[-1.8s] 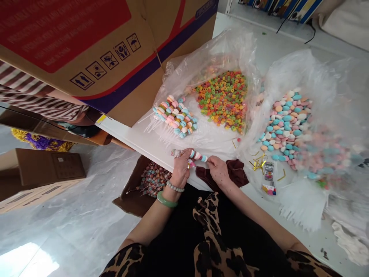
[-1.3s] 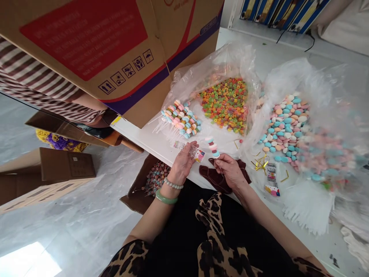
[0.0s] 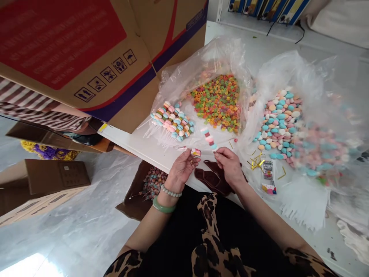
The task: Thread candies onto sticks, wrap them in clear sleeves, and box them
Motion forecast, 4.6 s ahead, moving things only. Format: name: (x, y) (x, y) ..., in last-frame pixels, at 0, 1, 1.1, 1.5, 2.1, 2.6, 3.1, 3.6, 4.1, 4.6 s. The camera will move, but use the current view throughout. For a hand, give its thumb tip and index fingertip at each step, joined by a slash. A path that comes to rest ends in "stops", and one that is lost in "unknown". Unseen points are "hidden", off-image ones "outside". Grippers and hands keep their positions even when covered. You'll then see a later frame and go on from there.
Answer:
pastel marshmallow candy skewer: (211, 142) (202, 160) (202, 161) (203, 160) (205, 155) (206, 152) (202, 157) (207, 150) (203, 143) (207, 139)
clear printed candy sleeve: (190, 152) (180, 147) (179, 147) (176, 146) (177, 148) (182, 146) (175, 145) (172, 145) (183, 147) (189, 148)
left hand: (191, 148)/(193, 152) (182, 146)/(184, 147) (182, 147)/(183, 149) (184, 149)/(185, 151) (178, 147)/(181, 149) (182, 147)/(187, 148) (178, 144)/(180, 143) (177, 144)/(177, 144) (189, 149)/(192, 149) (197, 150)/(199, 150)
right hand: (214, 154)/(215, 156) (216, 167)/(212, 169) (215, 168)/(213, 171) (218, 165)/(214, 169) (216, 164)/(216, 165) (218, 163)/(214, 163) (218, 164)/(212, 165) (215, 161)/(216, 162) (207, 157)/(208, 157) (206, 156)/(208, 152)

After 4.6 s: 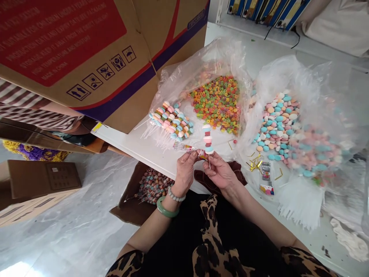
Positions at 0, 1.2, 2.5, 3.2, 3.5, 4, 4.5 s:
pastel marshmallow candy skewer: (208, 141) (209, 157) (197, 162) (197, 158) stops
clear printed candy sleeve: (190, 150) (180, 144) (179, 148) (185, 149) (188, 147) (186, 149) (188, 152)
left hand: (198, 152)/(200, 152) (185, 147)/(186, 147) (183, 150)/(185, 151) (194, 153)/(196, 155) (196, 156)/(196, 152) (188, 149)/(192, 147) (188, 150)/(194, 151)
right hand: (208, 158)/(209, 154) (225, 166)/(218, 164) (207, 173)/(208, 174) (208, 167)/(205, 170) (208, 165)/(206, 167) (206, 165)/(208, 166) (207, 165)/(204, 167)

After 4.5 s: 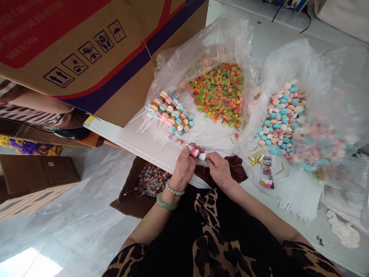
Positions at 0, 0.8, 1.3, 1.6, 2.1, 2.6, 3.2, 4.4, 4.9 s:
pastel marshmallow candy skewer: (197, 152) (196, 145) (195, 148) (197, 143) (201, 141) (198, 147) (195, 144) (195, 145) (193, 147)
clear printed candy sleeve: (188, 146) (190, 136) (190, 142) (191, 134) (195, 132) (194, 143) (190, 137) (190, 141) (189, 143)
left hand: (188, 144)/(194, 145) (202, 152)/(201, 147) (194, 141)/(196, 140) (201, 147)/(200, 143) (202, 149)/(201, 146) (199, 142)/(201, 141) (202, 146)/(207, 147) (196, 140)/(197, 139) (191, 139)/(193, 137)
right hand: (208, 160)/(204, 162) (204, 156)/(204, 157) (201, 158)/(204, 159) (205, 154)/(204, 156) (209, 153)/(208, 154) (204, 154)/(204, 156) (202, 152)/(204, 158) (200, 148)/(200, 153) (200, 156)/(199, 160)

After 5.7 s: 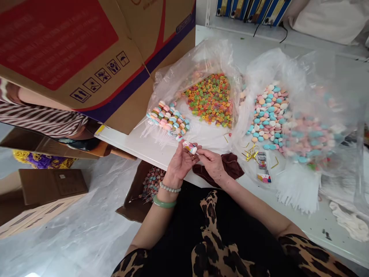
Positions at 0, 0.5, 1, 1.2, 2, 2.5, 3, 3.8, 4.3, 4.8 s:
pastel marshmallow candy skewer: (190, 148) (190, 152) (194, 152) (194, 149) (191, 148) (186, 146) (189, 144) (192, 150) (191, 151) (203, 148)
clear printed candy sleeve: (187, 146) (187, 149) (190, 149) (191, 146) (187, 146) (184, 144) (187, 141) (191, 149) (188, 149) (201, 145)
left hand: (185, 142)/(195, 145) (185, 143)/(189, 144) (193, 146)/(196, 146) (197, 148)/(198, 146) (195, 147)/(198, 149) (195, 149)/(193, 149) (193, 152)/(194, 157) (194, 151)/(198, 152) (202, 152)/(204, 150) (213, 156)/(215, 155)
right hand: (199, 156)/(194, 154) (201, 166)/(192, 160) (204, 160)/(201, 155) (201, 156)/(201, 161) (198, 152)/(200, 156) (201, 158)/(202, 164) (200, 161)/(201, 166) (202, 160)/(200, 161) (204, 153)/(204, 152) (205, 155)/(211, 168)

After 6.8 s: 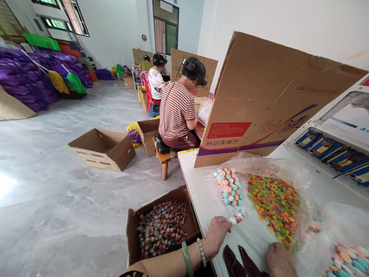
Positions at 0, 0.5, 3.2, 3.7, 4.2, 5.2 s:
pastel marshmallow candy skewer: (236, 218) (248, 236) (266, 236) (220, 234) (188, 232) hidden
clear printed candy sleeve: (238, 216) (250, 233) (270, 236) (221, 234) (188, 232) hidden
right hand: (271, 246)/(270, 251) (243, 241)/(240, 238) (245, 241)/(242, 246) unknown

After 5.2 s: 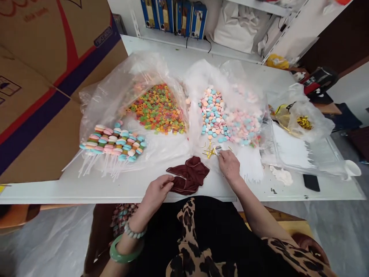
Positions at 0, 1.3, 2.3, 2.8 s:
clear printed candy sleeve: (220, 151) (228, 154) (200, 158) (156, 157)
left hand: (172, 183)/(174, 181) (204, 175)/(204, 175) (205, 158)/(205, 159) (158, 155)/(159, 158)
right hand: (222, 156)/(220, 155) (234, 152)/(234, 154) (201, 155)/(203, 158) (164, 159)/(167, 159)

